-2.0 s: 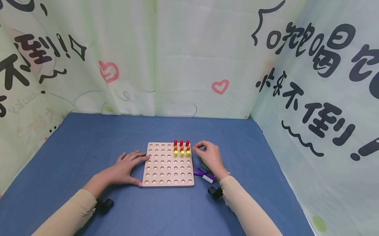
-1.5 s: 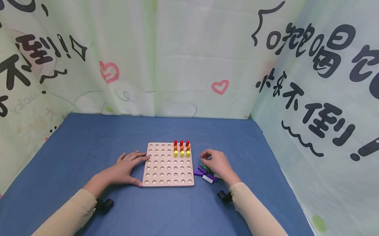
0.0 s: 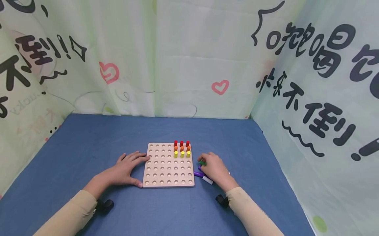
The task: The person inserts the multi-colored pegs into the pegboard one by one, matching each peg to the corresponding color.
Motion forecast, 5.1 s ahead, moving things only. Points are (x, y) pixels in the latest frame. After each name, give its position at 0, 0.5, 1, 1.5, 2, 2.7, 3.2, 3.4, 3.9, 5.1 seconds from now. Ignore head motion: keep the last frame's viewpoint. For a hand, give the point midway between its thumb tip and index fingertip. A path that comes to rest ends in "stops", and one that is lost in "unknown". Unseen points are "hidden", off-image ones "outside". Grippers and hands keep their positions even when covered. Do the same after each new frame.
green peg: (203, 163) (196, 158) (189, 160) stops
green peg: hidden hidden (219, 166) (219, 166) (219, 166) (216, 165) (213, 164) (212, 164) hidden (183, 157)
right hand: (204, 163) (200, 158) (194, 157) (193, 157) (195, 158) (208, 161) (215, 163) (214, 162) (209, 158) (190, 152)

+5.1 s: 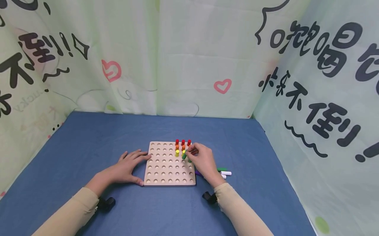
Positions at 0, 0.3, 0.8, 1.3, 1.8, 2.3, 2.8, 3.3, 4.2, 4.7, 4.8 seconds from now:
green peg: (222, 169) (222, 169) (222, 169) (222, 169) (222, 169) (222, 169) (220, 167) (214, 161) (193, 157) (185, 155) (183, 155)
right hand: (192, 152) (191, 154) (190, 157) (195, 157) (221, 162) (223, 168) (221, 165) (216, 159) (200, 154) (193, 152) (191, 152)

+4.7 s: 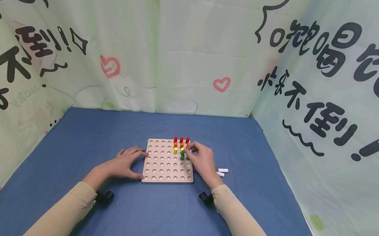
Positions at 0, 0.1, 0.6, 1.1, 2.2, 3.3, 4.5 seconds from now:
green peg: (183, 153) (181, 153) (176, 157) stops
purple peg: hidden hidden hidden hidden hidden (201, 165) (190, 162)
right hand: (191, 150) (190, 150) (184, 154) (183, 153) (195, 150) (203, 162) (196, 157)

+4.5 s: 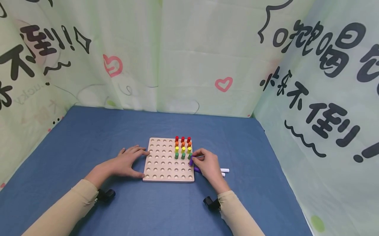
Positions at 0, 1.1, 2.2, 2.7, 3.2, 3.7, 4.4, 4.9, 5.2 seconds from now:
purple peg: (198, 170) (198, 170) hidden (197, 168) (197, 163) (192, 160) (185, 161) stops
right hand: (198, 156) (195, 158) (200, 165) (200, 166) (199, 164) (195, 161) (192, 157) (191, 159) (189, 160)

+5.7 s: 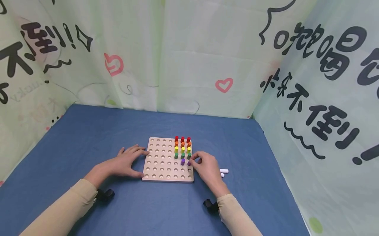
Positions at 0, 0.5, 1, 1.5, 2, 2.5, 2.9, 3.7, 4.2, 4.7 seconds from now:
purple peg: hidden hidden (211, 175) (209, 173) (208, 167) (203, 162) (200, 159) (185, 159) (179, 160) (177, 162)
right hand: (195, 160) (206, 163) (216, 166) (212, 171) (210, 166) (206, 162) (202, 159) (193, 155) (187, 157) (186, 158)

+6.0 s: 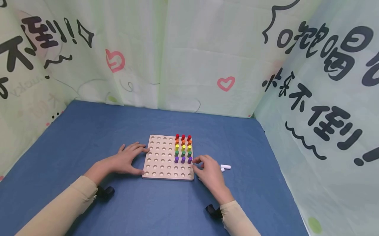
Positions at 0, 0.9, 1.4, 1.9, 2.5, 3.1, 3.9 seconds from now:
white peg: hidden (204, 179) (203, 176) (198, 171) (191, 166) stops
right hand: (197, 164) (208, 177) (208, 176) (203, 166) (199, 163) (197, 163) (209, 166)

